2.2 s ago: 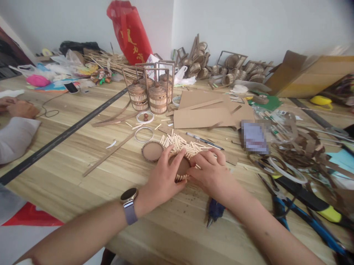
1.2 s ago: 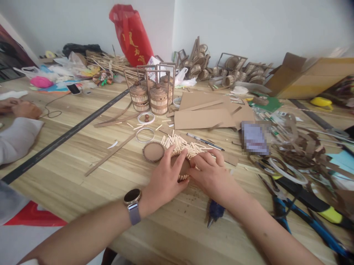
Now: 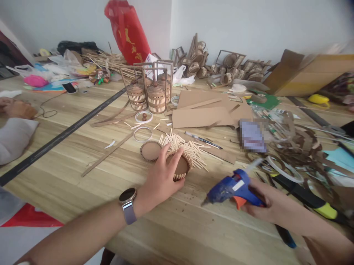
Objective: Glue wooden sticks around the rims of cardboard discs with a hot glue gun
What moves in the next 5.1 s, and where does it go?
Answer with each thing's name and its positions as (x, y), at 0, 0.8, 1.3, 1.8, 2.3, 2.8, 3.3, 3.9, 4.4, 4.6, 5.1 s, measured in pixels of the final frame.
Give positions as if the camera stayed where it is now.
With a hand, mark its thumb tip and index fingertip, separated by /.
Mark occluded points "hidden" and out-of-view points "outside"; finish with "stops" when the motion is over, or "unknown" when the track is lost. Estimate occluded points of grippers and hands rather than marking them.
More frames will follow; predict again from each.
blue hot glue gun: (226, 194) (224, 189) (219, 190) (218, 190) (218, 190) (217, 190) (217, 190) (229, 191) (223, 192) (221, 195) (221, 195)

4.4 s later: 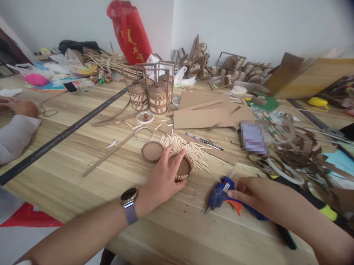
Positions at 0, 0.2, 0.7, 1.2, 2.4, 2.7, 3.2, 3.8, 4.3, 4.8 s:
blue hot glue gun: (226, 193) (216, 202) stops
short wooden stick: hidden hidden hidden (198, 160) (190, 177) (188, 178) (187, 178) hidden hidden hidden
right hand: (226, 189)/(241, 197) (216, 170)/(217, 174) (208, 162)/(202, 161) (202, 163)/(199, 165) (193, 173)/(192, 178) (190, 173)/(190, 179) (188, 172)/(190, 176) stops

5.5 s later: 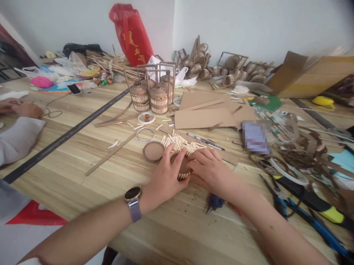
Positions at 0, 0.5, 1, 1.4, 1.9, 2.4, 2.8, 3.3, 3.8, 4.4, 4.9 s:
blue hot glue gun: (217, 202) (217, 202) (224, 192) (230, 183) (225, 185) (222, 186) (222, 187) (222, 188) (222, 188) (232, 209) (224, 213)
right hand: (191, 171)/(190, 169) (239, 195)/(238, 195) unknown

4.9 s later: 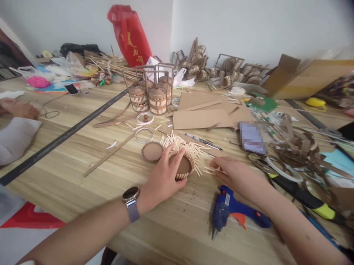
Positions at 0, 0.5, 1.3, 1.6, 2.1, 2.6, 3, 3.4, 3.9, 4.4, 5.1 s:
blue hot glue gun: (231, 207) (231, 207) (231, 207) (231, 207) (231, 207) (231, 207) (231, 207) (233, 198) (235, 191) (233, 190) (223, 190)
short wooden stick: (211, 169) (209, 170) (190, 175) (189, 175) (188, 176) hidden hidden hidden hidden hidden hidden
right hand: (218, 171)/(214, 173) (214, 170)/(212, 175) (194, 172)/(191, 177) (192, 172)/(190, 177) (190, 170)/(190, 174) (190, 170)/(191, 174) (192, 173)/(187, 169) unknown

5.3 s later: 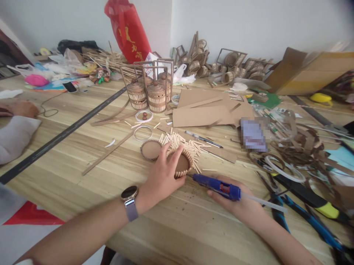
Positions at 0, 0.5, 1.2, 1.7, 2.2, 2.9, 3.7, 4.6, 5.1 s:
blue hot glue gun: (221, 188) (220, 188) (220, 188) (219, 189) (221, 188) (237, 204) (229, 207) stops
short wooden stick: (209, 169) (209, 169) (209, 169) (209, 169) (209, 169) (209, 169) (207, 171) (198, 175) (188, 173)
right hand: (207, 189)/(214, 195) (206, 188)/(215, 195) (206, 188)/(212, 192) (206, 188)/(214, 194) (205, 187)/(213, 194) (234, 190)/(247, 202) (215, 174)/(210, 176) (203, 173)/(198, 177) (192, 170)/(188, 174)

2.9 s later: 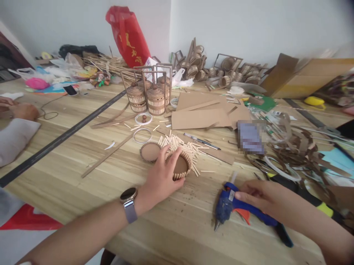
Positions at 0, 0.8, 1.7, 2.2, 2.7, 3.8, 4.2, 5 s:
blue hot glue gun: (232, 203) (224, 206) stops
short wooden stick: (207, 172) (205, 173) (196, 176) (186, 175) (185, 175) hidden hidden hidden
right hand: (231, 191)/(244, 202) (212, 176)/(207, 177) (200, 174)/(196, 178) (190, 172)/(186, 176) (188, 172)/(187, 174) (187, 171)/(188, 172) (188, 170)/(188, 171) (213, 230)/(188, 228)

